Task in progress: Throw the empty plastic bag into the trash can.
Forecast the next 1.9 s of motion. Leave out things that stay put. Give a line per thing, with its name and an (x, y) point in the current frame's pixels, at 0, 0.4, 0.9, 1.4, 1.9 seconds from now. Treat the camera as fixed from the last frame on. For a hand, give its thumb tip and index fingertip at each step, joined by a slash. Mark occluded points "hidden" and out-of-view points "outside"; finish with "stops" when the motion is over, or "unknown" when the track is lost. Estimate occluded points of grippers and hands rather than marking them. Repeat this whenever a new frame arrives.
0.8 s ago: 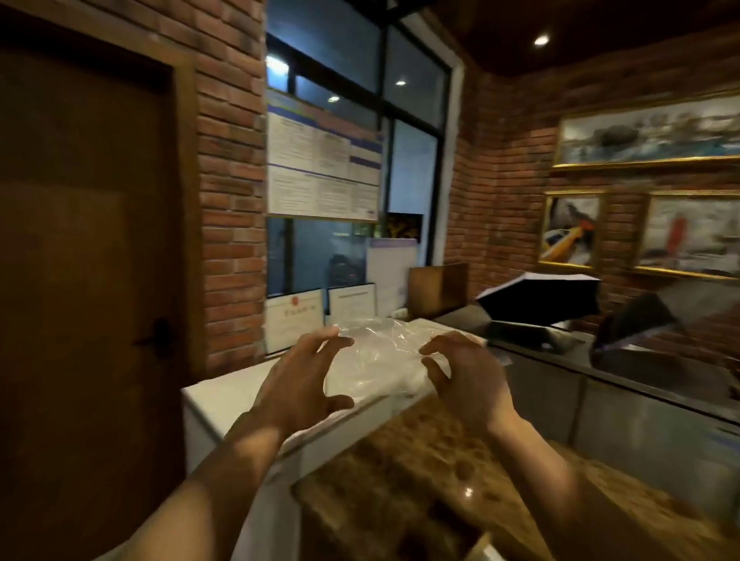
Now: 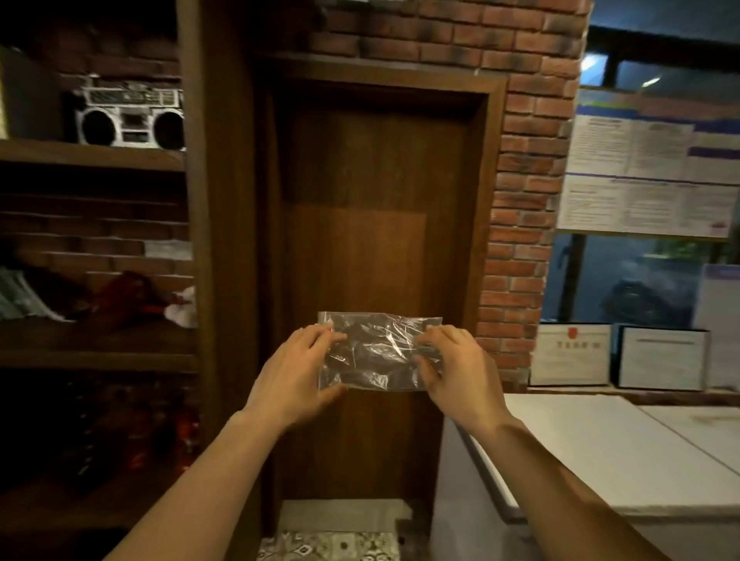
clear plastic bag: (379, 350) (299, 330) (330, 344) (313, 493) outside
left hand: (353, 385)/(348, 327) (275, 365)/(265, 316) (313, 378)/(298, 338) (289, 527)/(276, 486) outside
right hand: (417, 357)/(414, 341) (326, 362)/(329, 323) (368, 344)/(360, 336) (349, 485)/(346, 476) outside

